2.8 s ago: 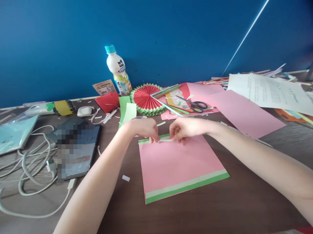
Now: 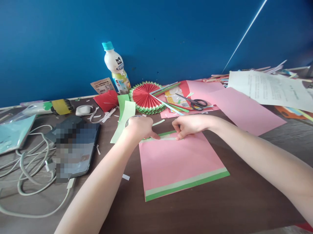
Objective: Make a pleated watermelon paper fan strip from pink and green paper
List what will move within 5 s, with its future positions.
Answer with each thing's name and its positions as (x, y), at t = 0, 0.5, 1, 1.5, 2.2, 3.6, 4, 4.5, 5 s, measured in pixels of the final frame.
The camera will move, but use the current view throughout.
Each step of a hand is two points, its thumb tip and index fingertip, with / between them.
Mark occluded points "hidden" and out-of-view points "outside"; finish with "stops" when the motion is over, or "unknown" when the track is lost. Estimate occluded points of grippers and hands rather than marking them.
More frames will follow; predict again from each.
narrow light green paper strip: (167, 138) (166, 138) (170, 138) (172, 138) (170, 131) (160, 135) (159, 139) (162, 136) (165, 131)
left hand: (160, 140)/(146, 138) (150, 137)/(149, 137) (163, 142)/(161, 141) (164, 140)/(166, 138) (168, 132)/(168, 139) (169, 143)/(172, 146) (169, 146)/(173, 148) (170, 143)/(172, 147) (159, 135)/(160, 141)
right hand: (177, 142)/(182, 134) (179, 141)/(181, 134) (181, 140)/(179, 136) (182, 141)/(180, 136) (171, 134)/(173, 138) (175, 142)/(170, 142) (175, 144)/(170, 145) (179, 140)/(172, 143) (203, 101)/(201, 106)

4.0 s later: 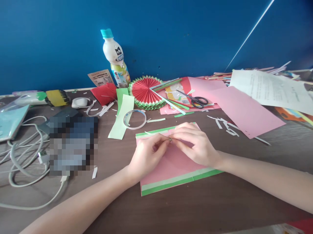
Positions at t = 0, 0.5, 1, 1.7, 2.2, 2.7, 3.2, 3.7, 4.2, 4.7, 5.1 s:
narrow light green paper strip: (157, 135) (160, 132) (163, 127) (166, 133) (171, 126) (171, 121) (176, 125) (175, 125) (175, 125) (175, 126) (175, 127)
left hand: (167, 142)/(171, 144) (168, 139)/(170, 144) (157, 131)/(158, 137) (164, 134)/(167, 136) (165, 143)/(175, 132) (165, 150)/(177, 149) (161, 145)/(166, 145) (163, 148)/(165, 138) (165, 148)/(167, 136) stops
right hand: (174, 140)/(168, 142) (177, 136)/(171, 139) (204, 99)/(202, 103) (178, 134)/(170, 137) (173, 136)/(178, 134) (184, 119)/(182, 120) (184, 116)/(193, 117) (185, 115)/(196, 118) (184, 117)/(194, 119) (183, 118)/(193, 120) (185, 121)/(191, 123)

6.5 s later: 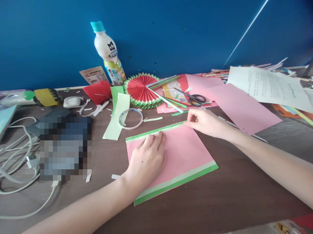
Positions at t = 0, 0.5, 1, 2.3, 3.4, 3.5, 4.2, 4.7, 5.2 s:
pink paper sheet with green borders: (169, 159) (169, 159) (168, 159) (169, 166) (168, 167) (169, 169) (159, 163) (159, 162) (158, 156)
black-handled scissors: (191, 98) (191, 98) (191, 98) (191, 98) (191, 98) (191, 98) (192, 101) (191, 88) (183, 111)
left hand: (160, 149)/(164, 136) (160, 149)/(163, 136) (160, 148)/(164, 136) (163, 136)/(165, 131) (183, 121)/(175, 127) (181, 120)/(173, 127) (170, 117)/(167, 122) (171, 113)/(166, 119) (166, 109)/(164, 114)
right hand: (187, 123)/(193, 124) (186, 123)/(192, 124) (189, 122)/(195, 124) (186, 125)/(183, 122) (179, 120)/(183, 122) (182, 112)/(184, 117) (199, 104)/(195, 100) (198, 103)/(190, 92) (186, 123)/(181, 115)

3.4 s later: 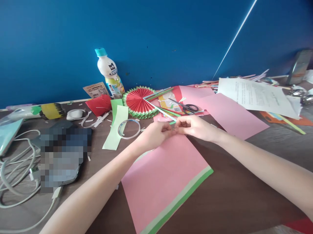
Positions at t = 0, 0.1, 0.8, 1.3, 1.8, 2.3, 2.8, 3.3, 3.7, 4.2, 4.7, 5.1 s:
pink paper sheet with green borders: (164, 175) (165, 177) (156, 172) (156, 170) (155, 165) (156, 164) (156, 164) (154, 163) (144, 166) (144, 170) (144, 172) (151, 168)
black-handled scissors: (185, 107) (185, 107) (186, 110) (183, 101) (177, 122) (175, 124) (175, 124) (180, 112) (193, 103) stops
left hand: (177, 130)/(170, 137) (175, 130)/(168, 137) (165, 127)/(163, 132) (166, 124)/(162, 129) (161, 120)/(160, 125) (161, 119)/(160, 124) (162, 118)/(160, 125) (159, 118)/(158, 124) (161, 123)/(158, 130) (166, 130)/(163, 136) (167, 133)/(165, 139) (162, 122)/(159, 128)
right hand: (172, 130)/(177, 132) (175, 123)/(178, 127) (193, 113)/(189, 110) (190, 114)/(183, 104) (180, 132)/(175, 125) (178, 132)/(170, 126) (177, 132)/(166, 123) (180, 118)/(176, 115) (194, 110)/(195, 98) (176, 122)/(173, 123) (177, 120)/(178, 126) (181, 116)/(176, 118)

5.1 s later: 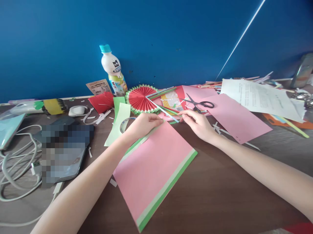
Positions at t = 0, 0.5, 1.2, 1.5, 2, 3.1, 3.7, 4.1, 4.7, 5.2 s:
pink paper sheet with green borders: (153, 166) (157, 158) (166, 168) (161, 164) (170, 166) (173, 171) stops
left hand: (165, 121)/(161, 127) (159, 125)/(152, 128) (156, 129)/(154, 127) (152, 125)/(148, 127) (146, 129)/(145, 131) (143, 131)/(146, 132) (143, 130)/(146, 132) (144, 131)/(147, 132) (145, 133)/(149, 134) (147, 134)/(149, 135)
right hand: (184, 115)/(179, 118) (177, 125)/(179, 129) (175, 128)/(175, 130) (176, 126)/(174, 126) (177, 127)/(175, 128) (177, 126)/(172, 128) (178, 126)/(173, 128) stops

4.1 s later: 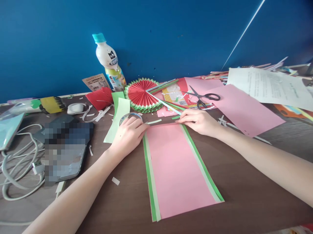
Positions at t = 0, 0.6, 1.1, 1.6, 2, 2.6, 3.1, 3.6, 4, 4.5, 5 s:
left hand: (145, 128)/(148, 128) (146, 129)/(150, 130) (148, 130)/(150, 132) (148, 131)/(150, 133) (147, 130)/(150, 132) (147, 130)/(150, 132) (147, 131)/(150, 132) (148, 131)/(150, 133) (145, 130)/(149, 133) (142, 133)/(152, 129) (147, 135)/(156, 130)
right hand: (182, 121)/(176, 124) (183, 120)/(175, 124) (183, 121)/(175, 125) (183, 120)/(175, 126) (182, 121)/(176, 123) (184, 120)/(180, 125) (184, 120)/(178, 124) (187, 119)/(178, 125) (190, 118)/(179, 126) (186, 120)/(178, 125) (183, 120)/(178, 124)

